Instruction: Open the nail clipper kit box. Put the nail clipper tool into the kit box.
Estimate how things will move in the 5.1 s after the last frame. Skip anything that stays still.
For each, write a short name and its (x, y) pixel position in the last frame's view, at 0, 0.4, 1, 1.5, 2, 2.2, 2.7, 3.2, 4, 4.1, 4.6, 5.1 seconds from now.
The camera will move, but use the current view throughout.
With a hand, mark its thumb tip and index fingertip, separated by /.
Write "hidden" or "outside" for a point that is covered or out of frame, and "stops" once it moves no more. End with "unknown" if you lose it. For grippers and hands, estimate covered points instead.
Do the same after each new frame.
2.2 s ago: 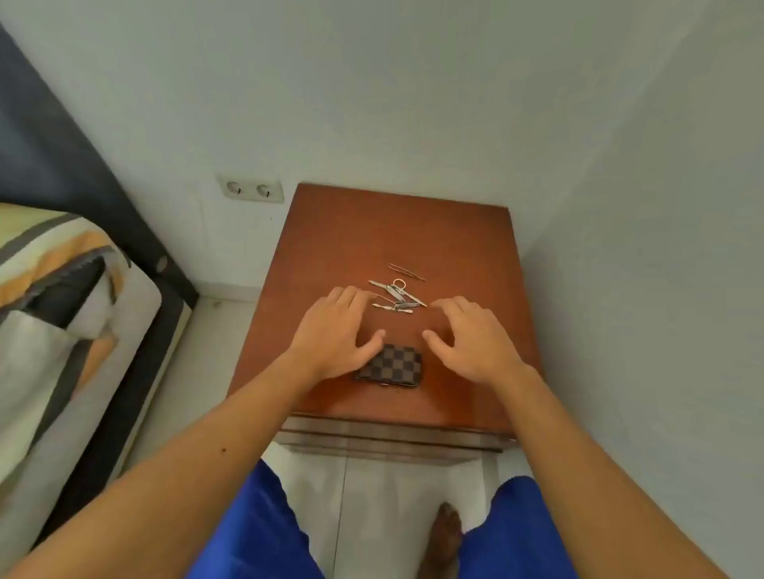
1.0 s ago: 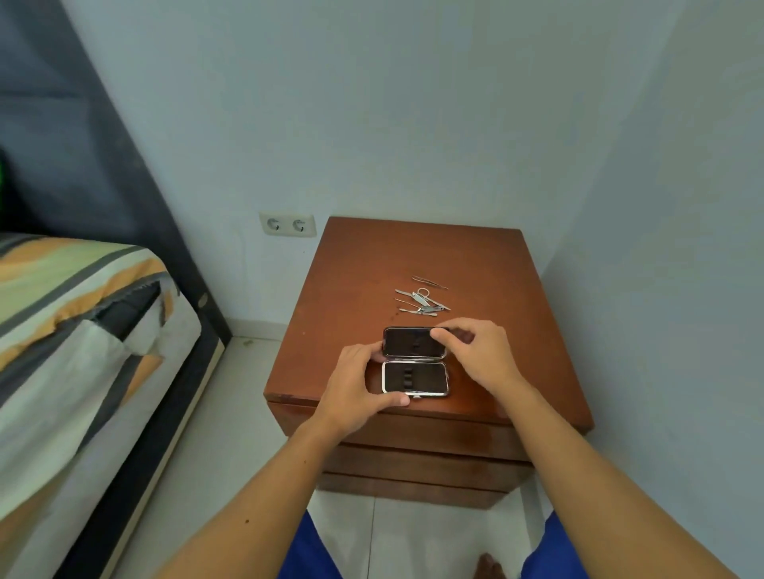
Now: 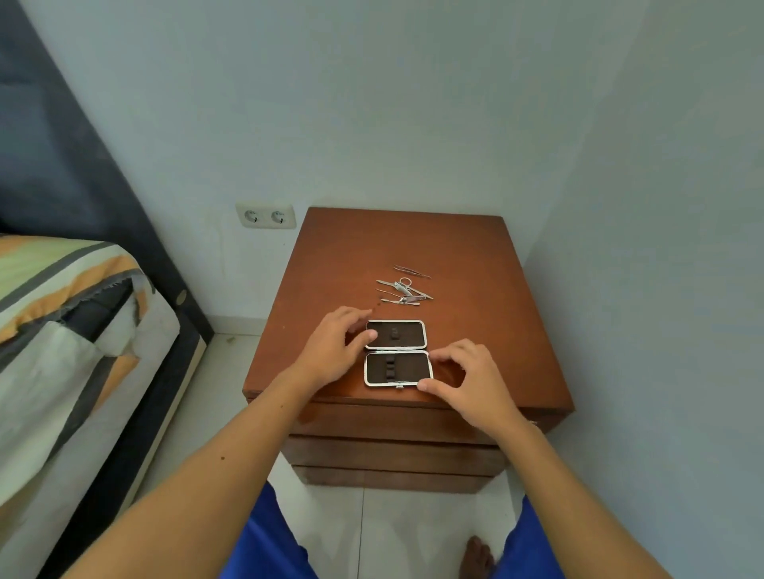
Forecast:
small silver nail clipper: (406, 303) (406, 303) (406, 303) (410, 301) (416, 298) (412, 333) (409, 363) stops
silver nail clipper: (402, 289) (402, 289) (402, 289) (402, 289) (402, 289) (402, 289) (402, 289) (402, 289) (400, 290) (401, 288) (411, 330) (423, 345)
left hand: (373, 331)/(372, 311) (372, 354)/(355, 347) (375, 355)/(357, 360) (372, 337)/(371, 323) stops
right hand: (419, 382)/(427, 356) (435, 359)/(436, 346) (436, 322)/(432, 321) (404, 293)/(400, 289) (410, 302)/(413, 293) (401, 329)/(410, 317) (398, 357)/(406, 346) (407, 352)/(406, 337) (400, 288)/(398, 286) (399, 289)/(399, 286) (398, 330)/(404, 318) (412, 343)/(421, 333)

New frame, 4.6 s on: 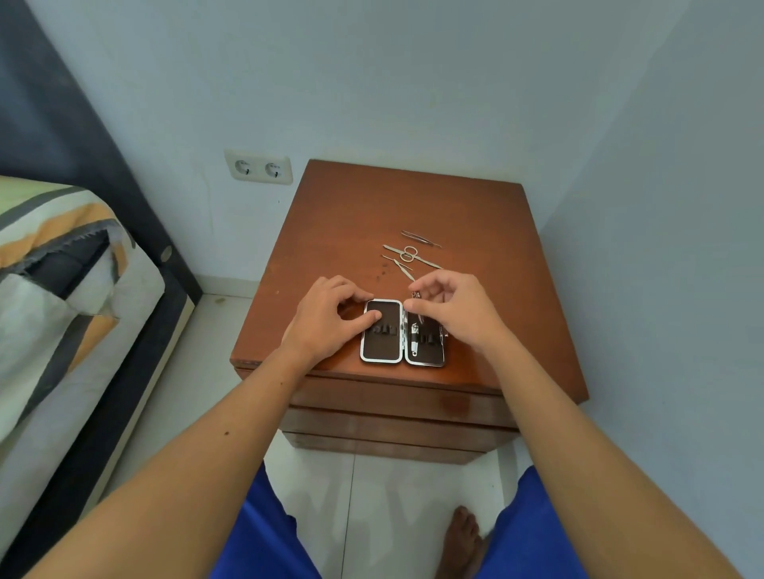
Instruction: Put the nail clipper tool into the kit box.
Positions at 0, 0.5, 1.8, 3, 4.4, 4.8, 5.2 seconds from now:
silver nail clipper: (419, 306) (430, 323) (433, 343) stops
small silver scissors: (418, 258) (418, 258) (418, 258) (427, 262) (423, 333) stops
right hand: (405, 306)/(412, 292) (419, 320)/(429, 310) (422, 292)/(422, 284) (431, 268)/(432, 268) (420, 320)/(422, 309) (420, 350)/(420, 314) (416, 277)/(417, 279)

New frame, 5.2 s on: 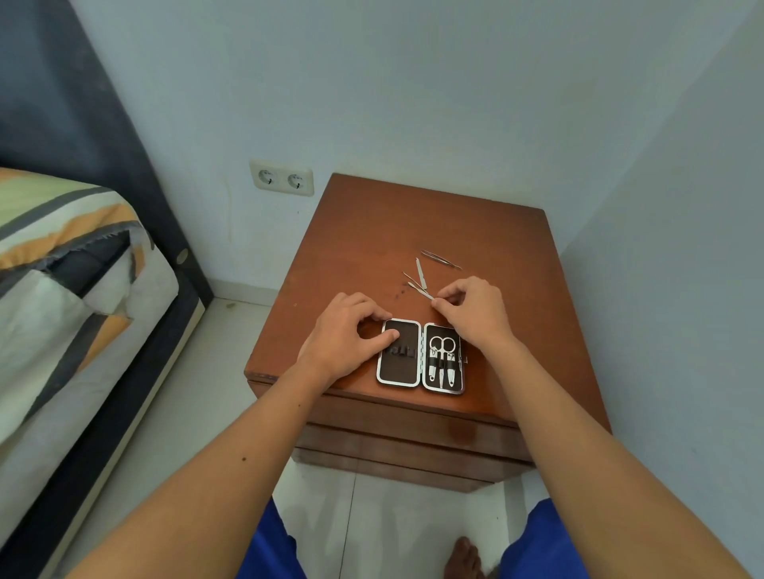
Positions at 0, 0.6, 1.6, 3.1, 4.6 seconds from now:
metal cuticle pusher: (423, 293) (432, 299) (399, 315) (394, 328) (385, 356)
left hand: (395, 331)/(389, 317) (395, 331)/(390, 315) (391, 387)/(384, 314) stops
right hand: (435, 298)/(435, 300) (451, 300)/(442, 296) (413, 308)/(411, 302) (395, 325)/(395, 307) (421, 288)/(419, 289)

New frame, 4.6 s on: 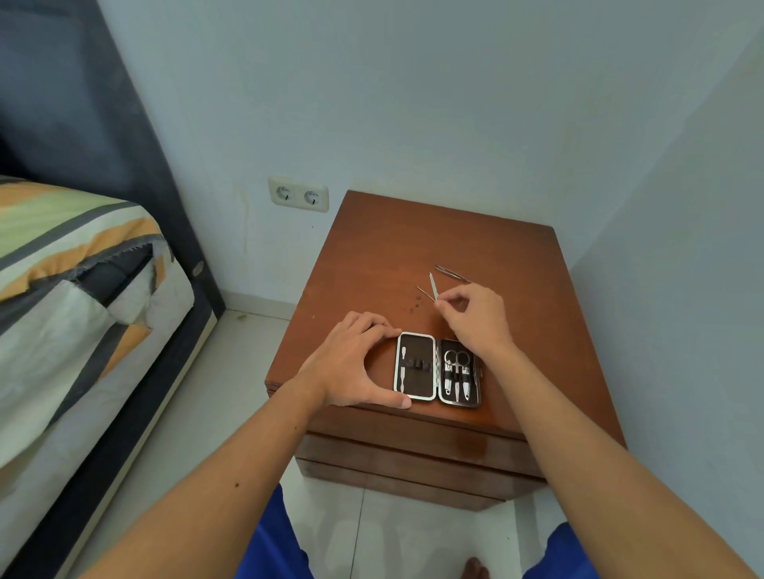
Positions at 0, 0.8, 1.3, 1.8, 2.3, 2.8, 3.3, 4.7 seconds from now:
thin metal ear pick: (429, 296) (428, 295) (440, 321) (418, 334) (412, 346) (410, 349) (410, 351) (410, 367)
right hand: (436, 302)/(434, 303) (444, 301)/(442, 313) (447, 307)/(440, 310) (424, 312)/(420, 319) (417, 324)/(414, 326) (409, 343)/(410, 323) (408, 357)/(408, 331) (443, 286)/(438, 265)

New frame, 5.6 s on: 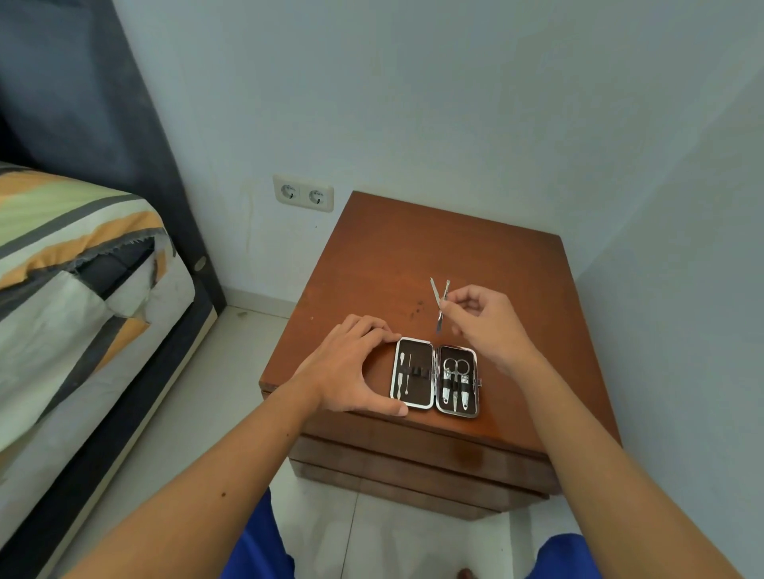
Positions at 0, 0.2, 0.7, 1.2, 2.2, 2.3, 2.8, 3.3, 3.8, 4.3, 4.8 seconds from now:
metal tweezers: (443, 306) (436, 329) (419, 357) (417, 368) stops
flat metal nail file: (436, 293) (436, 293) (436, 293) (436, 293) (437, 287) (435, 288) (438, 288) (427, 335) (426, 363) (426, 375) (425, 379)
right hand: (441, 305)/(443, 306) (434, 327)/(434, 299) (420, 350)/(419, 326) (413, 387)/(418, 339) (432, 306)/(428, 275) (433, 306)/(432, 278) (433, 307)/(435, 277) (420, 340)/(430, 316) (421, 363)/(427, 338) (423, 385)/(425, 349) (436, 384)/(441, 347)

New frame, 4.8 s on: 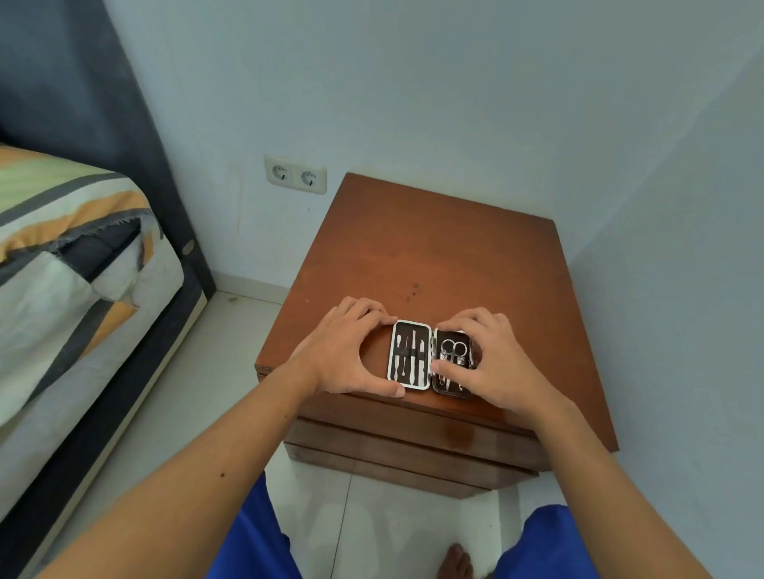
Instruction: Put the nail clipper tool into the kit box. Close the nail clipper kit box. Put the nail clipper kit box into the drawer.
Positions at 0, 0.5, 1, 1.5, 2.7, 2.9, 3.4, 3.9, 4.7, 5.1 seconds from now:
checkered manicure kit case: (431, 358) (432, 357) (428, 363) (427, 363) (430, 375) stops
brown wooden drawer: (418, 430) (418, 430) (418, 430) (418, 430) (418, 430) (418, 430) (418, 430) (418, 430) (425, 431) (422, 469)
left hand: (405, 388)/(394, 317) (404, 379)/(397, 316) (390, 340)/(397, 319) (389, 338)/(397, 315) (400, 393)/(401, 350) (407, 391)/(401, 350) (407, 389)/(400, 345) (408, 396)/(398, 344) (312, 392)/(274, 357) (298, 421)/(252, 382)
right hand: (433, 365)/(437, 328) (466, 374)/(465, 333) (431, 412)/(472, 405) (431, 412)/(472, 406) (457, 400)/(462, 384) (454, 400)/(456, 368) (451, 393)/(454, 355) (459, 396)/(464, 357) (547, 451)/(597, 427) (551, 499)/(610, 464)

